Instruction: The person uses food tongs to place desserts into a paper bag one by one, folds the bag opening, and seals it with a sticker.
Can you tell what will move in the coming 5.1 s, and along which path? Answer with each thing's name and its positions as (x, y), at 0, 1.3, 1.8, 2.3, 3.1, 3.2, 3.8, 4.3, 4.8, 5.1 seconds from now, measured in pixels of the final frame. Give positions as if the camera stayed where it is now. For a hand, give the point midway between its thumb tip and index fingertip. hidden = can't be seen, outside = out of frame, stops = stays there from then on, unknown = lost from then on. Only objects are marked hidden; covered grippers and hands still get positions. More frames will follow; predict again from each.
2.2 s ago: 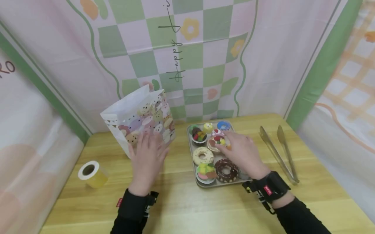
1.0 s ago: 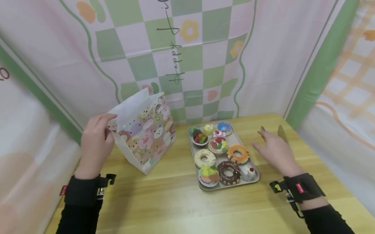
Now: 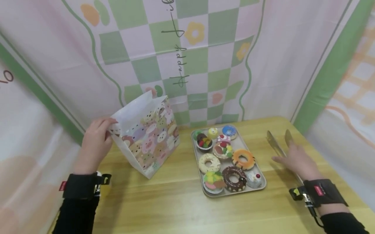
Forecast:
cartoon-print paper bag: (146, 135) (149, 142) (148, 144) (148, 148) (138, 156) (140, 160) (159, 174) (161, 181) (163, 186) (166, 187)
metal food tongs: (285, 151) (289, 153) (292, 152) (291, 148) (303, 157) (307, 164) (312, 186) (311, 186) (303, 184) (300, 184)
left hand: (119, 128) (128, 142) (130, 146) (129, 146) (121, 150) (126, 153) (149, 171) (155, 178) (161, 189) (166, 202)
right hand: (289, 146) (296, 157) (296, 155) (288, 149) (286, 149) (286, 153) (295, 178) (293, 182) (286, 180) (286, 181)

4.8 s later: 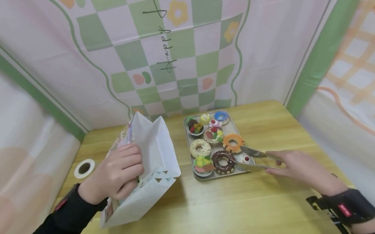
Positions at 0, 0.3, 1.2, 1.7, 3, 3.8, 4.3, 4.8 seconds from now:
metal food tongs: (262, 161) (263, 161) (267, 158) (268, 151) (216, 132) (181, 148) (170, 152) (168, 155)
small white cake with a cherry: (244, 162) (244, 161) (247, 158) (245, 152) (190, 137) (164, 157) hidden hidden
left hand: (143, 174) (146, 186) (147, 185) (149, 185) (158, 190) (162, 189) (166, 188) (168, 187)
right hand: (274, 164) (274, 164) (279, 162) (279, 154) (228, 134) (195, 148) (188, 154) (183, 157)

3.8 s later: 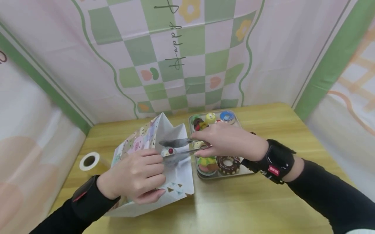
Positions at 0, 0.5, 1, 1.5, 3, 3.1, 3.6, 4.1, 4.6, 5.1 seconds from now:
metal food tongs: (187, 147) (176, 150) (173, 152) (174, 156) (231, 142) (229, 145) (226, 158) (224, 161) (223, 163) (223, 166)
right hand: (201, 147) (194, 153) (188, 155) (187, 157) (243, 144) (242, 146) (236, 158) (236, 160) (235, 162) (236, 167)

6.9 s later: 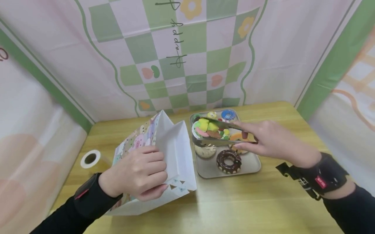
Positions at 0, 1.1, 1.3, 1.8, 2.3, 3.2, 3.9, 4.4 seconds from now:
metal food tongs: (224, 132) (194, 144) (190, 145) (180, 150) (177, 153) (172, 156) (180, 147) (202, 136)
tart with yellow-green fruit topping: (206, 130) (176, 146) (174, 147) (170, 151) (171, 155) hidden hidden hidden
right hand: (238, 136) (207, 144) (203, 144) (195, 149) (193, 154) (185, 157) (197, 148) (216, 137)

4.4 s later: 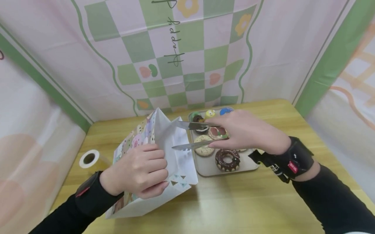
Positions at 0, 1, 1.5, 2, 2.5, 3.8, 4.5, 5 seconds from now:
metal food tongs: (200, 135) (244, 136) (257, 149) (264, 159) (266, 160) (255, 160) (261, 156) (264, 148)
chocolate sprinkle donut: (227, 160) (227, 160) (227, 160) (227, 160) (227, 160) (219, 160) (225, 157) (226, 148)
right hand: (214, 136) (257, 139) (270, 151) (277, 160) (273, 157) (264, 162) (274, 158) (277, 150)

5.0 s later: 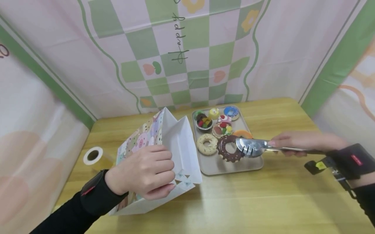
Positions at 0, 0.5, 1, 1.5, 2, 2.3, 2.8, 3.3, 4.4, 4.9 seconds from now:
cartoon-print paper bag: (158, 162) (158, 162) (160, 162) (161, 162) (162, 162) (162, 163) (164, 163) (163, 164) (164, 164) (166, 163)
metal food tongs: (270, 148) (262, 133) (246, 127) (223, 128) (209, 136) (201, 140) (190, 145) (185, 149) (183, 154) (192, 150)
chocolate sprinkle donut: (231, 148) (220, 137) (205, 140) (186, 145) (180, 154) (181, 162) hidden hidden hidden hidden
left hand: (176, 182) (177, 180) (179, 180) (182, 180) (184, 179) stops
right hand: (282, 150) (275, 135) (260, 127) (239, 126) (223, 134) (215, 138) (209, 141) (206, 143) (196, 147) (213, 138)

